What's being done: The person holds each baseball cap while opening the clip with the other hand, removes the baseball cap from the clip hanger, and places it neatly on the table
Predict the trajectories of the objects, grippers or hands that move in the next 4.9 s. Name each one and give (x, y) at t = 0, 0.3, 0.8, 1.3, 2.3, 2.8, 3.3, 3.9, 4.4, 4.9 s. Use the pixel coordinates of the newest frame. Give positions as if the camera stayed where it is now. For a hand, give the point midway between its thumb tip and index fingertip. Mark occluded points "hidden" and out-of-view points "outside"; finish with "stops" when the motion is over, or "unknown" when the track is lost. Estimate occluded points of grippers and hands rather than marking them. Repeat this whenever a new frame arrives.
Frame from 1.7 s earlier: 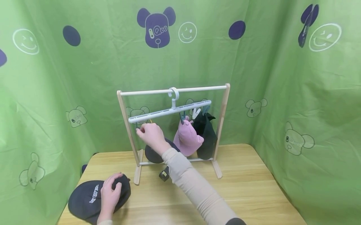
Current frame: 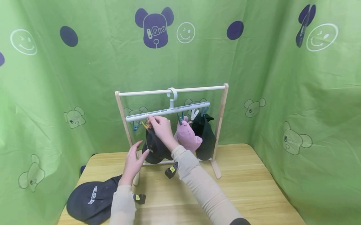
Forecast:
black baseball cap with white COLORADO lettering: (155, 147) (155, 147) (155, 148) (155, 149) (154, 150) (152, 150) (151, 152) (151, 155) (151, 158) (151, 161)
left hand: (155, 145) (156, 143) (159, 142) (160, 142) (156, 142) (153, 142) (151, 143) (149, 144) (148, 148) (147, 150)
right hand: (158, 119) (158, 122) (155, 124) (154, 127) (154, 126) (154, 127) stops

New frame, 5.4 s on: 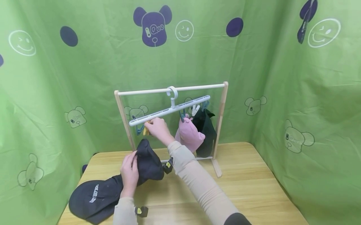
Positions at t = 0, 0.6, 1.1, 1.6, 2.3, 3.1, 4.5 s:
black baseball cap with white COLORADO lettering: (147, 164) (141, 169) (134, 175) (129, 180) (123, 186) (121, 190) (121, 192)
left hand: (146, 153) (143, 157) (138, 162) (136, 164) (131, 170) (132, 176) (139, 181)

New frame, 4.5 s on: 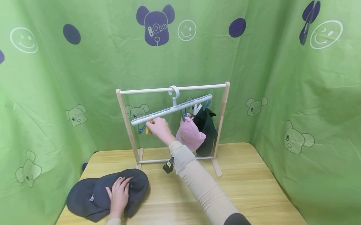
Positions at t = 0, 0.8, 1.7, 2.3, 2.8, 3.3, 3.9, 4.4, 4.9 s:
left hand: (140, 180) (140, 181) (139, 177) (142, 173) (148, 167) (154, 162) (161, 156) (167, 151) (172, 145)
right hand: (157, 126) (158, 126) (157, 127) (156, 127) (157, 127) (158, 127) (165, 124) (175, 119) (186, 114)

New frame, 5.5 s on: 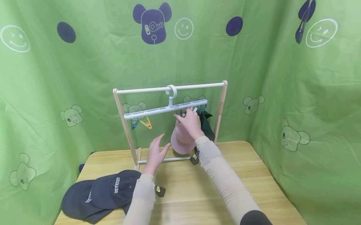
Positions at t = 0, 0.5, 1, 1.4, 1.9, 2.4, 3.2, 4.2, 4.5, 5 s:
pink baseball cap: (183, 137) (183, 137) (183, 137) (181, 138) (183, 139) (182, 139) (179, 140) (176, 143) (174, 144) (173, 146)
left hand: (176, 138) (178, 136) (181, 134) (183, 133) (185, 132) (183, 133) (180, 133) (175, 134) stops

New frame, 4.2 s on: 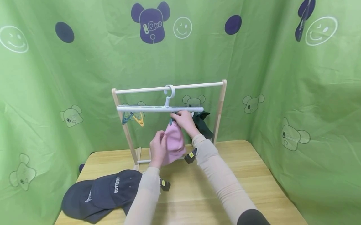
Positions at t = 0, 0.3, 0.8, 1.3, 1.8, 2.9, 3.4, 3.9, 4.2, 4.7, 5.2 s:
pink baseball cap: (173, 144) (172, 144) (171, 146) (170, 147) (169, 149) (163, 154) (162, 157) (159, 161) (158, 165) (155, 171) (152, 175)
left hand: (174, 133) (174, 134) (174, 134) (174, 136) (173, 137) (169, 141) (169, 144) (167, 148) (166, 151) (164, 157) (163, 161)

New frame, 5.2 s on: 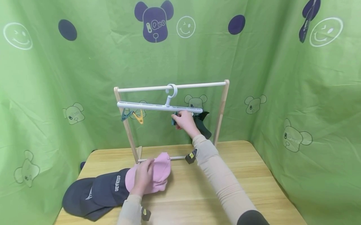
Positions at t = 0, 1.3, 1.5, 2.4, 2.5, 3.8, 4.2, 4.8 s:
pink baseball cap: (152, 174) (151, 180) stops
left hand: (163, 160) (169, 171) (169, 172) (169, 176) (169, 176) (168, 168) (170, 162) (175, 152)
right hand: (183, 118) (183, 118) (183, 118) (183, 118) (183, 118) (183, 118) (184, 118) (191, 118)

